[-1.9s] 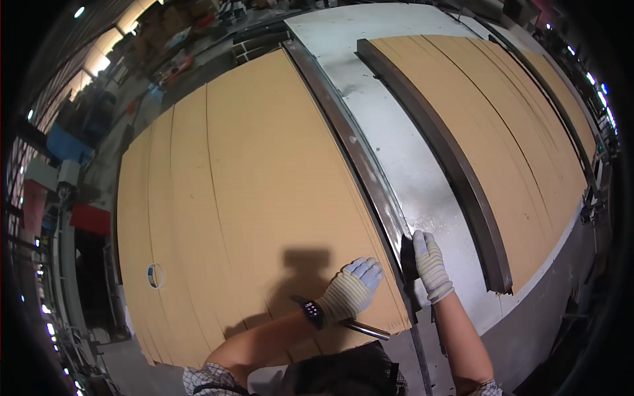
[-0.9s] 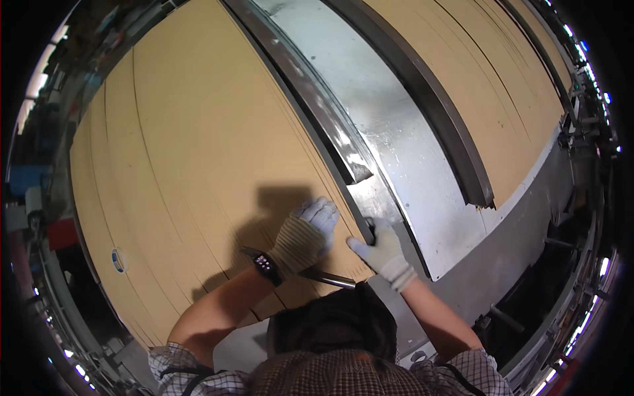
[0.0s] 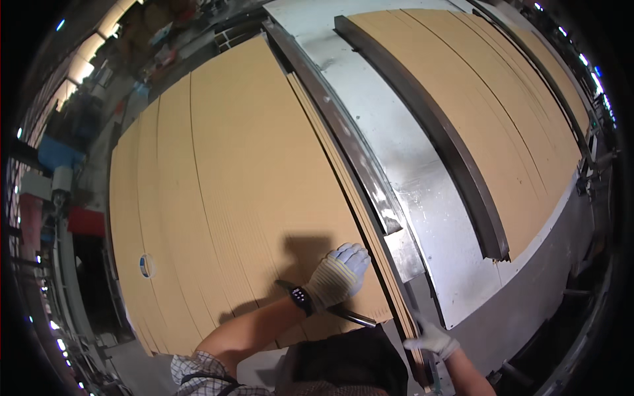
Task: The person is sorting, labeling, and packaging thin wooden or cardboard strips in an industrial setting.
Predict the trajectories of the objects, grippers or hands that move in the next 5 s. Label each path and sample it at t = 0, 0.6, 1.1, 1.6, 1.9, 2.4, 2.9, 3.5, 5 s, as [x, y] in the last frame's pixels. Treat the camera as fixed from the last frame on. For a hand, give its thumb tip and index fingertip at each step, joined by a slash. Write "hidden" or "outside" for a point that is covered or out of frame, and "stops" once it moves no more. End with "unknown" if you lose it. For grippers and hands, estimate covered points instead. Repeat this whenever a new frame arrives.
bunch of narrow cardboard offcuts: [365, 213] [400, 314] [461, 358] hidden hidden hidden hidden hidden hidden
left hand: [360, 270]/[367, 257] [415, 318]/[416, 315] [462, 343]/[446, 325] [403, 356]/[406, 349] [385, 279]/[388, 269] [377, 277]/[369, 266] [374, 279]/[367, 267] [370, 287]/[370, 270] [366, 289]/[371, 283]
right hand: [403, 345]/[406, 316] outside/[428, 393] outside [414, 352]/[412, 342] [370, 317]/[372, 302] [355, 310]/[359, 300] [356, 321]/[365, 299] [362, 317]/[374, 294] [400, 311]/[399, 304]

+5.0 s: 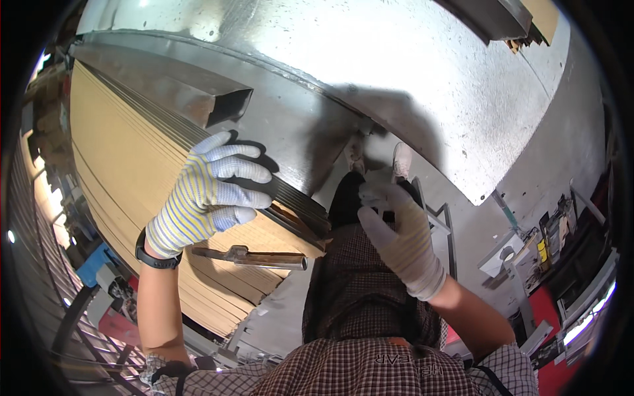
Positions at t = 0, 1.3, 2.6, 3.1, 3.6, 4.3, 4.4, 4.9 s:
metal knife with tubular handle: [240, 255] [232, 263] [339, 256] [354, 258] [321, 186] [353, 264] [361, 268] [344, 293]
left hand: [256, 222]/[264, 204] [262, 180]/[261, 176] [255, 180]/[243, 144] [249, 184]/[242, 154] [245, 171]/[244, 157] [233, 184]/[230, 164] [231, 183]/[232, 164] [217, 187]/[220, 169]
right hand: [357, 214]/[361, 193] [282, 269]/[264, 248] [371, 285]/[360, 247] [397, 300]/[382, 260] [336, 212]/[321, 174] [379, 304]/[379, 264] [381, 305]/[387, 263] [378, 344]/[373, 300]

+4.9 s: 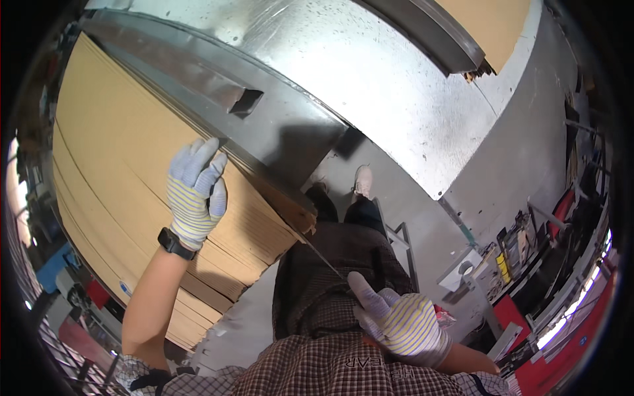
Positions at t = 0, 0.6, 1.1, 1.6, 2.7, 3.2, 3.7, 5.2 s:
metal knife with tubular handle: [332, 267] [291, 263] [212, 247] stops
bunch of thin cardboard strips: [203, 129] [203, 129] [203, 129] [225, 131] [227, 140] [322, 225] [332, 238] [419, 91]
left hand: [215, 174]/[225, 155] [209, 173]/[221, 157] [254, 197]/[256, 170] [253, 202]/[260, 188] [252, 205]/[266, 180] [265, 201]/[269, 175] [257, 197]/[265, 180] [361, 253]/[364, 240]
right hand: [364, 320]/[358, 271] [343, 290]/[318, 259] [303, 253]/[294, 237] [317, 224]/[312, 207] [323, 233]/[322, 223] [403, 252]/[395, 246] [436, 304]/[436, 291] [487, 231]/[485, 228]

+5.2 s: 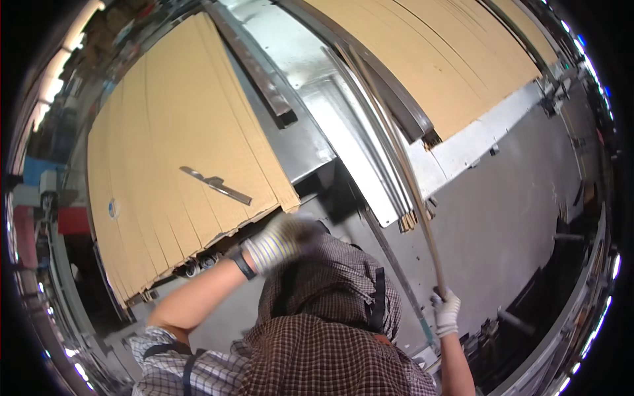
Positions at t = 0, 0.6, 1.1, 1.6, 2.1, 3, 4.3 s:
metal knife with tubular handle: [215, 184] [215, 184] [215, 183] [199, 189] [134, 298] [117, 303] [152, 300]
bunch of thin cardboard strips: [401, 163] [362, 91] stops
left hand: [319, 236]/[324, 230] [303, 211]/[307, 205] [293, 285]/[301, 273] [156, 281]/[161, 270] [120, 285]/[113, 277] [128, 267]/[128, 256] [127, 257]/[127, 249]
right hand: [438, 294]/[436, 292] [296, 178]/[309, 193] [235, 197]/[232, 185] [212, 212]/[209, 191] [143, 312]/[138, 299] [123, 317]/[121, 304] [152, 302]/[158, 304]

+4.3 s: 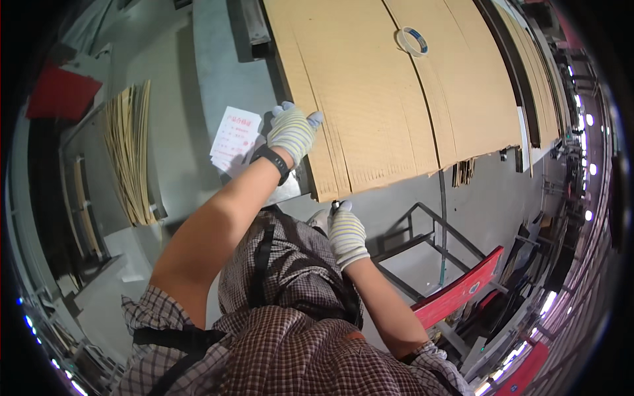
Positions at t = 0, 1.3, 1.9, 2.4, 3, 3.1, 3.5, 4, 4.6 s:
metal knife with tubular handle: [335, 206] [369, 93] stops
thick stack of long cardboard strips: [300, 87] [305, 96] [327, 147] [398, 252] [522, 233] [528, 212] [552, 157] [547, 132] [536, 113]
left hand: [324, 115]/[284, 105] [290, 184]/[300, 190] [278, 195]/[297, 192] [333, 54]/[356, 56] [561, 176]/[556, 128] [551, 178]/[548, 137] [547, 144]/[539, 142] [522, 130]/[519, 121] [507, 98]/[502, 91]
right hand: [335, 209]/[343, 212] [337, 210]/[340, 207] [296, 271]/[310, 257] [366, 332]/[393, 302] [459, 281]/[488, 259] [479, 253]/[509, 232] [516, 203]/[528, 193] [534, 193]/[527, 181] [532, 188]/[523, 180]

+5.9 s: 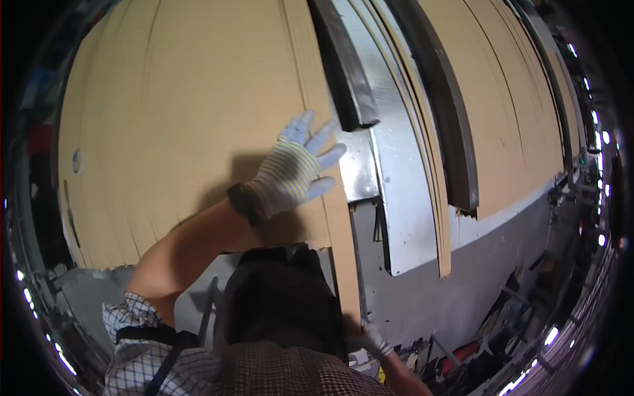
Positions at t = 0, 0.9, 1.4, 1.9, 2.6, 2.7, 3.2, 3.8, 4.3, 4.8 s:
bunch of thin cardboard strips: [421, 119] [421, 119] [428, 185] [405, 218] [344, 331] [335, 334] [321, 327] [362, 302] hidden hidden
thick stack of long cardboard strips: [320, 111] [323, 132] [323, 132] [323, 132] [323, 132] [323, 132] [323, 132] [323, 132] hidden hidden
flat cardboard strip with torn end: hidden hidden hidden hidden [156, 219] [151, 200] [139, 182] [139, 182] hidden hidden
left hand: [331, 182]/[341, 148] [317, 177]/[338, 141] [403, 269]/[403, 252] [396, 285]/[397, 282] [191, 290]/[214, 266] [183, 273]/[203, 250] [316, 343]/[320, 335] [352, 281]/[352, 264] [246, 215]/[243, 217] [255, 148]/[254, 149]
right hand: [342, 332]/[342, 315] [331, 239]/[333, 225] [431, 274]/[426, 270] [391, 303]/[378, 303] [296, 391]/[289, 372] [293, 393]/[287, 374] [268, 393]/[273, 390] [346, 335]/[370, 334] [251, 286]/[257, 283] [242, 289]/[245, 285]

